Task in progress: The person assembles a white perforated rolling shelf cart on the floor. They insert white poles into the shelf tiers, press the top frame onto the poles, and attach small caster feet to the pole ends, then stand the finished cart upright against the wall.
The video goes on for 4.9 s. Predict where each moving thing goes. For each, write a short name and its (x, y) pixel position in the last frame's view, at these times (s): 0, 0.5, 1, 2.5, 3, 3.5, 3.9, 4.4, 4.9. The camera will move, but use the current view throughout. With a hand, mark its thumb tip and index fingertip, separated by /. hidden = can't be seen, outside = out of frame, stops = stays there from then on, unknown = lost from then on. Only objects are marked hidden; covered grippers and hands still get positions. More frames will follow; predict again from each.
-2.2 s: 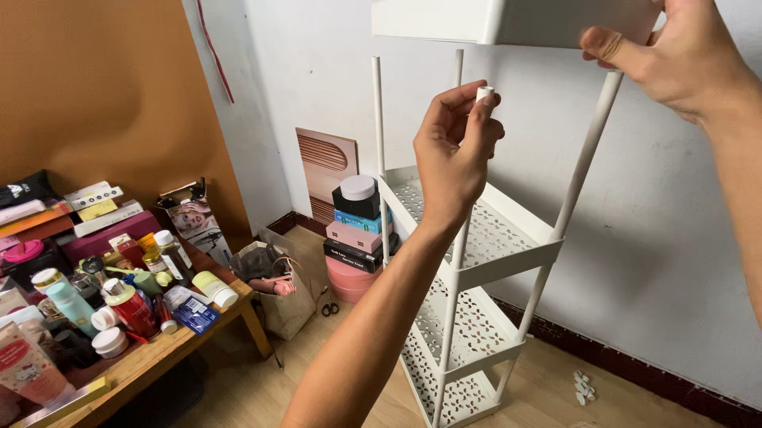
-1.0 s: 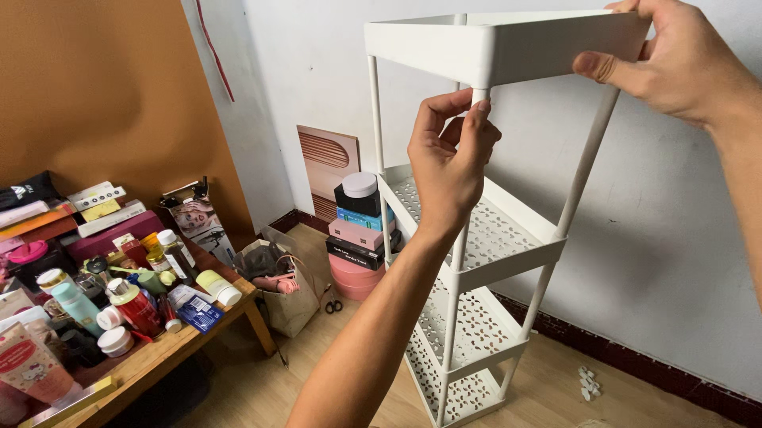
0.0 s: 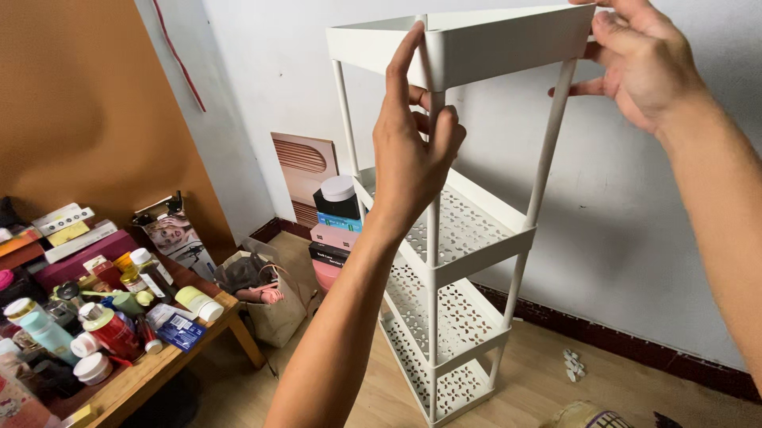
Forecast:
white perforated shelf cart: (446, 244) (455, 249) (453, 260) (436, 261) (431, 258) (481, 260) (479, 241) (477, 247) (449, 244)
white top shelf tray: (458, 45) (465, 47) (459, 51) (433, 59) (435, 54) (480, 53) (486, 47) (479, 39) (451, 53)
left hand: (440, 114)/(412, 30) (461, 101)/(411, 34) (356, 98)/(334, 35) (512, 118)/(521, 105) (512, 154)/(509, 153) (445, 167)/(453, 181) (344, 143)/(351, 162) (409, 157)/(387, 127) (518, 245)/(512, 256)
right hand: (597, 15)/(569, 4) (589, 62)/(566, 32) (535, 138)/(520, 128) (532, 32)/(520, 32) (552, 65)/(538, 33) (598, 92)/(606, 83) (633, 96)/(616, 114) (597, 115)/(576, 132) (636, 64)/(641, 32)

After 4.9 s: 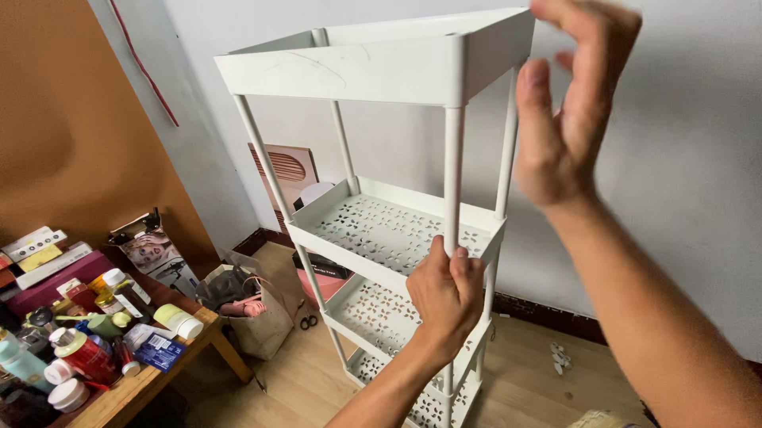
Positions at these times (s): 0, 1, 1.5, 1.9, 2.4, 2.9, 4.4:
white perforated shelf cart: (395, 250) (423, 251) (422, 263) (404, 259) (438, 231) (410, 236) (398, 235)
white top shelf tray: (381, 57) (424, 58) (392, 61) (387, 63) (436, 48) (401, 48) (409, 54)
left hand: (463, 247)/(459, 258) (377, 241)/(380, 251) (412, 215)/(399, 203) (491, 187)/(492, 199) (415, 186)/(418, 203) (383, 171)/(386, 188) (337, 167)/(318, 151)
right hand: (521, 62)/(527, 28) (452, 29)/(446, 28) (495, 29)/(490, 21) (479, 38)/(477, 25) (394, 61)/(397, 50) (314, 24)/(342, 26) (332, 92)/(363, 64)

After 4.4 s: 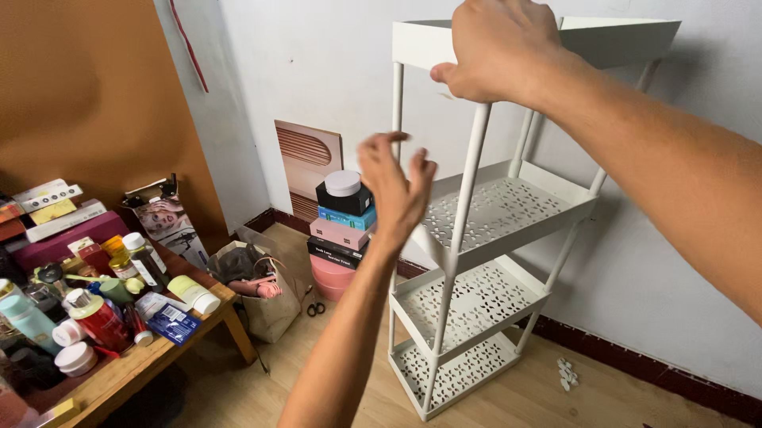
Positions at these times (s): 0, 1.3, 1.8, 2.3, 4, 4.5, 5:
white perforated shelf cart: (482, 238) (523, 250) (524, 246) (518, 244) (500, 228) (496, 219) (496, 210)
white top shelf tray: (536, 48) (582, 46) (567, 56) (556, 59) (532, 37) (524, 30) (520, 34)
left hand: (425, 159)/(407, 139) (516, 145)/(519, 168) (510, 145)/(516, 169) (507, 146)/(511, 170) (441, 98)/(441, 121) (472, 95)/(470, 118) (474, 96)/(474, 117)

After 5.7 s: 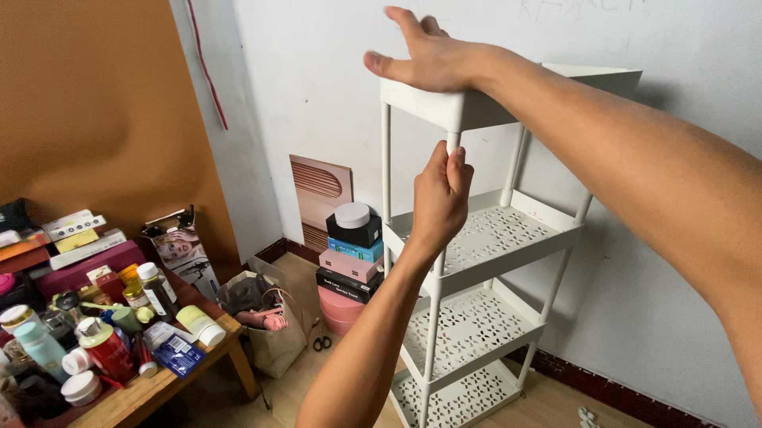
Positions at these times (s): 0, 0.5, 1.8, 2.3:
white perforated shelf cart: (479, 256) (477, 264) (499, 301) (491, 297)
white top shelf tray: (500, 95) (508, 92) (550, 99) (537, 109)
left hand: (460, 148)/(460, 169) (409, 160)/(378, 143) (465, 184)/(467, 205) (459, 185)/(462, 204)
right hand: (359, 57)/(390, 7) (438, 116)/(453, 91) (444, 48)/(463, 11) (371, 81)/(397, 50)

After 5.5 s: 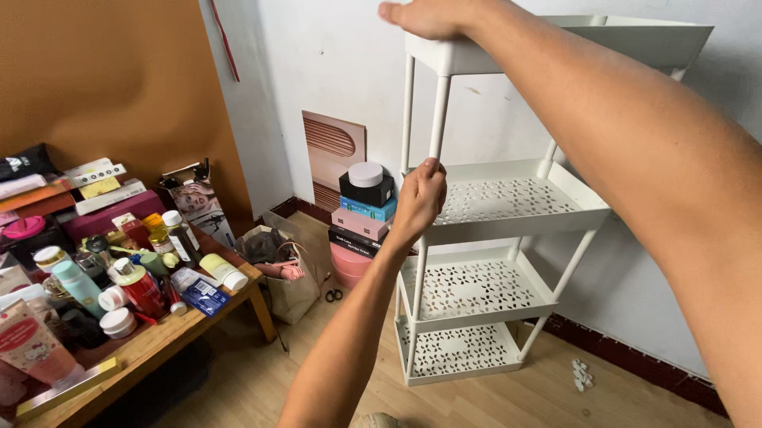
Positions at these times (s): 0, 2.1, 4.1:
white perforated shelf cart: (494, 226) (494, 238) (522, 228)
white top shelf tray: (554, 45) (536, 55) (536, 44)
left hand: (437, 158)/(442, 182) (484, 167)/(481, 171) (437, 145)/(437, 158)
right hand: (373, 14)/(409, 15) (389, 24)/outside (382, 11)/outside

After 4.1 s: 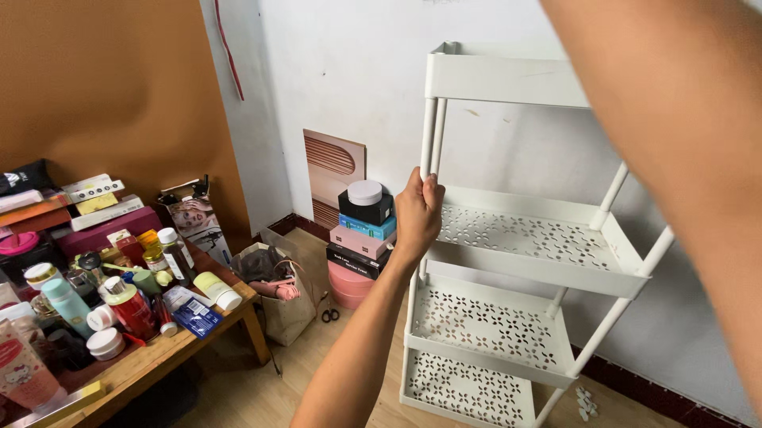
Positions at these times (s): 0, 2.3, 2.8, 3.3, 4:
white perforated shelf cart: (518, 256) hidden (470, 336) (428, 318) (449, 315)
white top shelf tray: (530, 75) hidden (528, 284) (445, 263) (497, 265)
right hand: (378, 43)/(402, 7) (613, 422)/(609, 421) outside/(611, 413) outside/(601, 418) (602, 425)/(608, 413)

